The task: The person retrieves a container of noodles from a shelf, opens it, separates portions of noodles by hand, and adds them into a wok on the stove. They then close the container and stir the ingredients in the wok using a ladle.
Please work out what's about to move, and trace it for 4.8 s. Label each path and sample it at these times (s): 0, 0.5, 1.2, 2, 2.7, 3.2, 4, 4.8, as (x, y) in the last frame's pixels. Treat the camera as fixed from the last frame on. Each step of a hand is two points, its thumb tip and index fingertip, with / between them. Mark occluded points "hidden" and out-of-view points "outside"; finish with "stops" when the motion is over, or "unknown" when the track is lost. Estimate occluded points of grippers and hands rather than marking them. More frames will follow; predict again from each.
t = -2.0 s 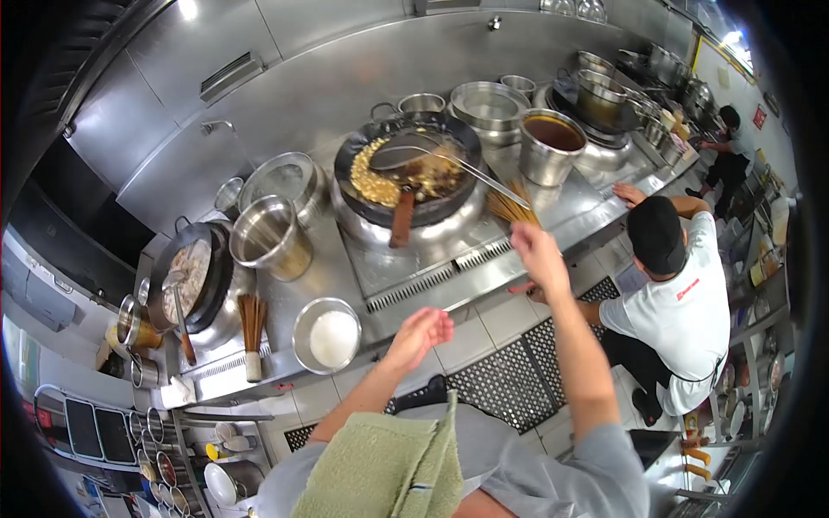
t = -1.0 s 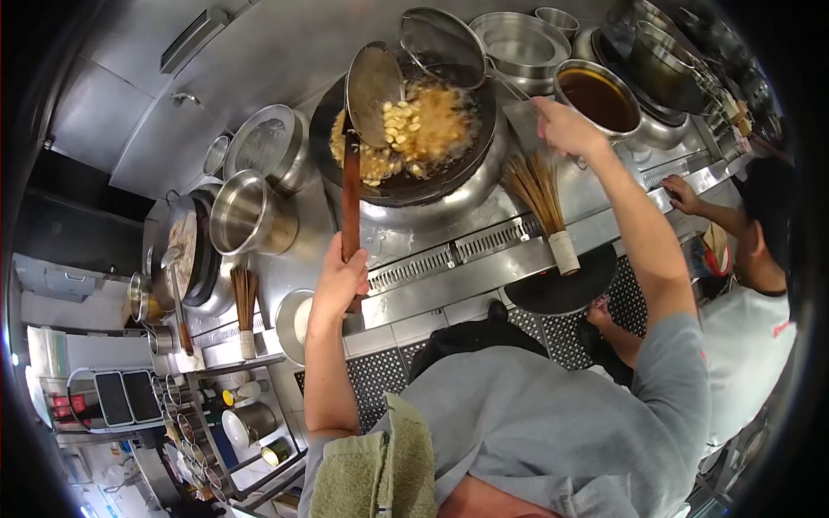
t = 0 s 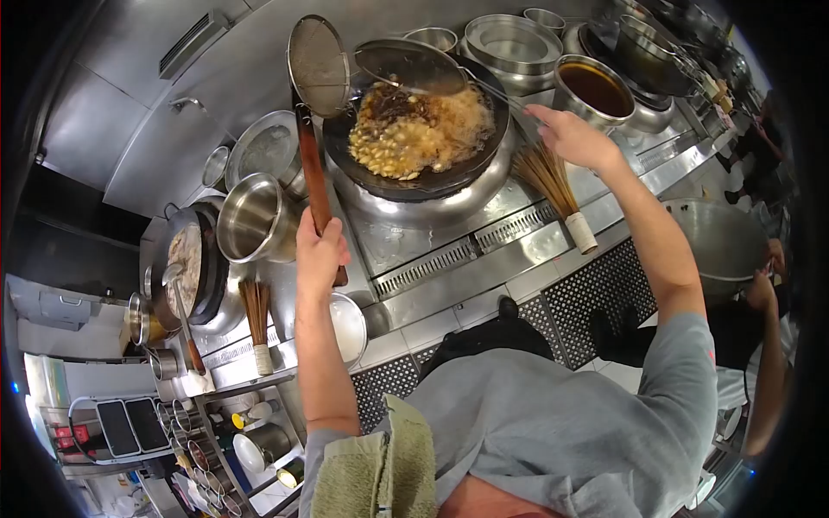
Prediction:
mesh skimmer with wooden handle: (308, 104) (334, 103) (358, 113) (353, 121) (263, 178) (248, 241) stops
mesh strainer with wire handle: (427, 71) (441, 113) (449, 111) (449, 111) (449, 111) (431, 106) (450, 96) (432, 113)
left hand: (339, 219)/(333, 217) (371, 213)/(364, 210) (418, 213)/(401, 212) (404, 209)/(390, 204) (277, 275)/(281, 256) (239, 329)/(260, 313) (409, 440)/(414, 441) (444, 434)/(444, 435)
right hand: (540, 130)/(524, 108) (552, 184)/(544, 157) (540, 248)/(539, 248) (544, 250)/(544, 250) (553, 242)/(544, 238) (560, 143)/(541, 123) (537, 130)/(523, 128) (548, 141)/(531, 139)

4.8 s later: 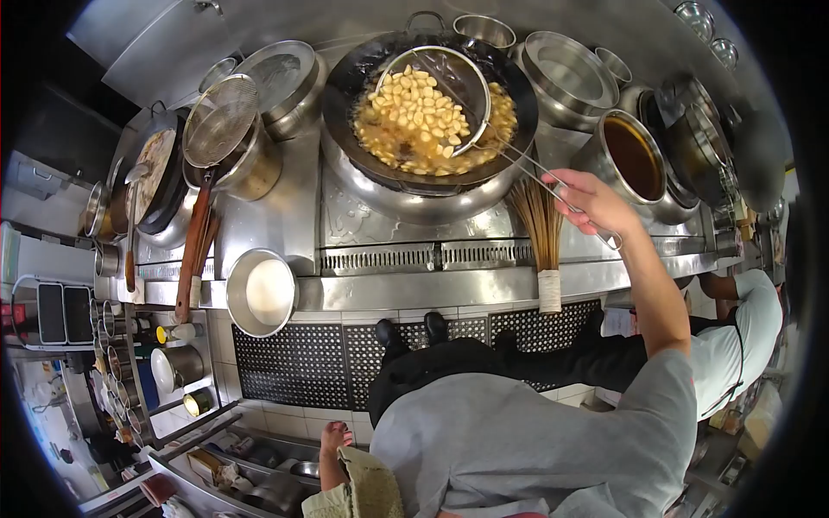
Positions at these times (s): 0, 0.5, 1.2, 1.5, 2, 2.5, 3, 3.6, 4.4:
mesh strainer with wire handle: (447, 107) (457, 74) (457, 105) (423, 102) (414, 93) (482, 70) (440, 109) stops
left hand: (343, 423)/(343, 423) (337, 425)/(340, 423) (267, 422)/(269, 422) (293, 417)/(297, 416) (275, 394)/(284, 398) (279, 403)/(286, 409) (297, 478)/(295, 470) unknown
right hand: (562, 195)/(543, 182) (591, 188)/(574, 165) (488, 175)/(482, 169) (469, 188)/(463, 178) (500, 225)/(490, 200) (532, 167)/(527, 139) (327, 255)/(300, 220) outside unknown

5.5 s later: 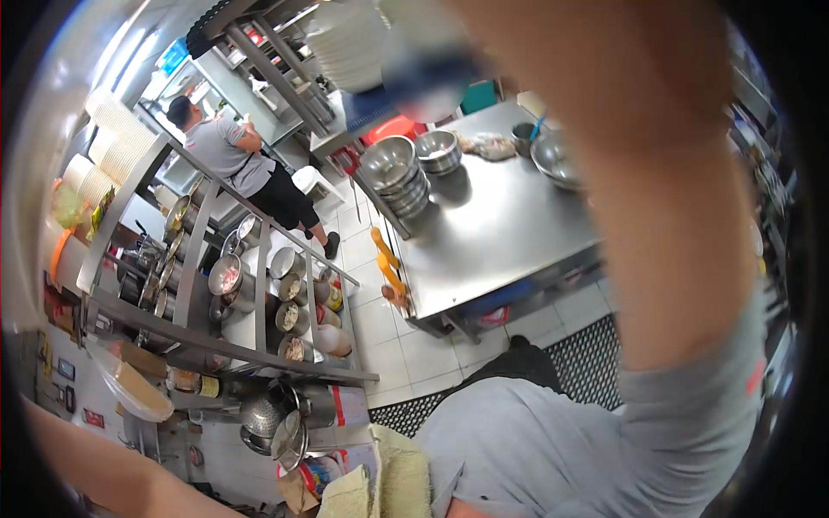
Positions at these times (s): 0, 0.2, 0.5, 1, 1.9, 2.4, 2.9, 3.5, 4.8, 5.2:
translucent plastic noodle container: (110, 113) (89, 205) (415, 353) (545, 226) (486, 198) stops
translucent plastic container lid: hidden hidden (369, 326) (548, 203) (483, 186) (484, 165) (579, 104) (602, 93) (590, 107) (590, 107)
bundle of dried noodles: hidden hidden hidden hidden hidden hidden (501, 205) (501, 205) (443, 208) (417, 185)
left hand: (35, 387)/(36, 337) (101, 470)/(94, 430) (216, 439)/(219, 401) (487, 252)/(484, 242) (435, 278)/(418, 269) (433, 226)/(405, 226) (453, 222)/(446, 217) (464, 223)/(463, 220) (444, 196)/(450, 199) (413, 173)/(425, 178)

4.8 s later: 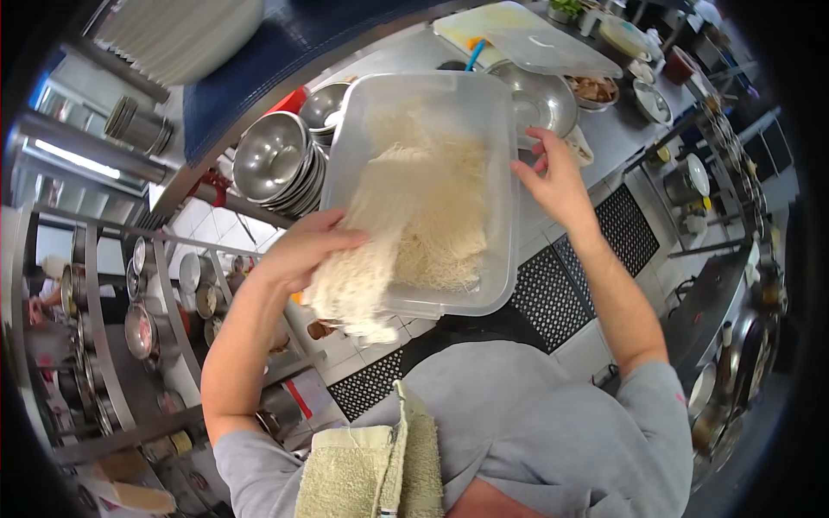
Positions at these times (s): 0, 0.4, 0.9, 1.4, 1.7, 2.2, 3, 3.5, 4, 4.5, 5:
bundle of dried noodles: (369, 246) (323, 223) (303, 207) (245, 257) (254, 247) (339, 238) (398, 232) (348, 240) (473, 251) (647, 376) (658, 393)
second bundle of dried noodles: hidden hidden (416, 229) (453, 204) (446, 221) (489, 231) (454, 242) hidden hidden hidden hidden
left hand: (369, 237)/(376, 225) (312, 208)/(331, 205) (280, 194)/(312, 196) (202, 244)/(245, 216) (225, 241)/(266, 211) (325, 237)/(342, 208) (399, 209)/(404, 206) (319, 257)/(349, 226) (408, 357)/(444, 310) (632, 391)/(646, 370) (663, 395)/(670, 390)
right hand: (521, 164)/(528, 136) (461, 159)/(468, 139) (421, 187)/(422, 196) (463, 174)/(460, 179) (447, 187)/(440, 175) (497, 208)/(483, 181) (440, 187)/(451, 163) (511, 244)/(510, 222) (540, 297)/(552, 280) (673, 385)/(696, 364) (679, 404)/(696, 388)

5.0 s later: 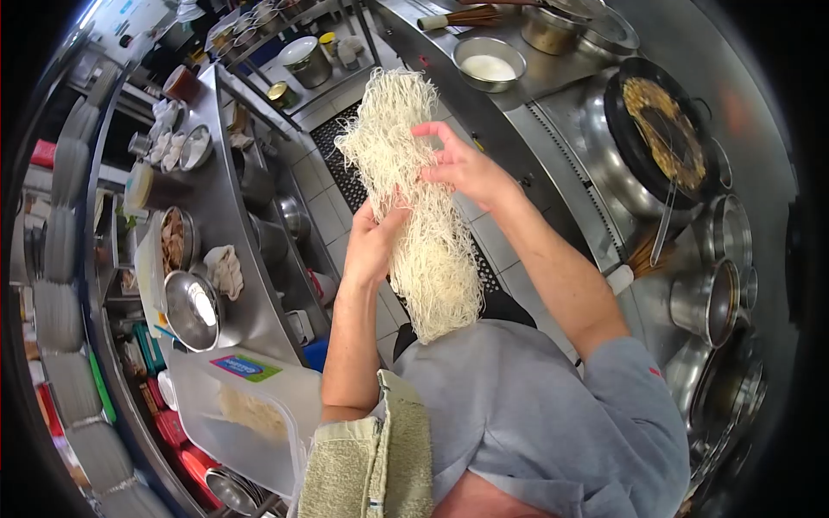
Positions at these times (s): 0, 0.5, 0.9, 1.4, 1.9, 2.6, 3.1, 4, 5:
bundle of dried noodles: (412, 207) (421, 210) (429, 207) (431, 207) (425, 202) (411, 202) (386, 203) (360, 149) (347, 161)
left hand: (406, 209)/(407, 188) (415, 212)/(421, 190) (416, 215)/(423, 188) (427, 206)/(432, 185) (419, 205)/(426, 185) (405, 198)/(411, 181) (378, 196)/(383, 181) (367, 182)/(366, 167) (334, 162)/(327, 144)
right hand: (421, 174)/(410, 134) (432, 184)/(426, 179) (435, 197)/(426, 182) (441, 193)/(446, 185) (434, 192)/(435, 176) (428, 174)/(426, 175) (452, 187)/(452, 183) (404, 186)/(399, 176) (481, 176)/(481, 177)

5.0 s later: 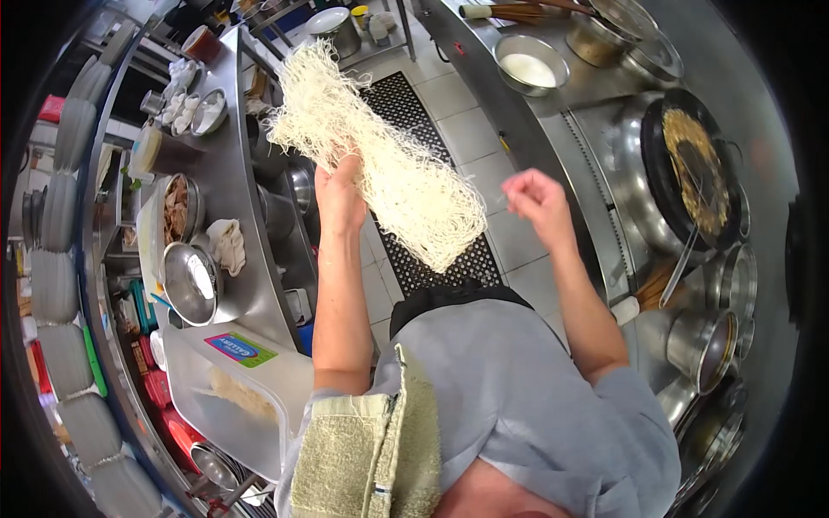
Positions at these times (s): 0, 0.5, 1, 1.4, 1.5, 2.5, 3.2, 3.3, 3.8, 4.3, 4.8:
bundle of dried noodles: (369, 155) (304, 65) outside outside outside outside outside outside outside outside outside
left hand: (356, 155)/(349, 133) (300, 66)/(314, 54) outside outside outside outside outside outside outside outside outside
right hand: (511, 192)/(511, 193) (433, 127)/(431, 125) outside outside outside outside outside outside outside outside outside

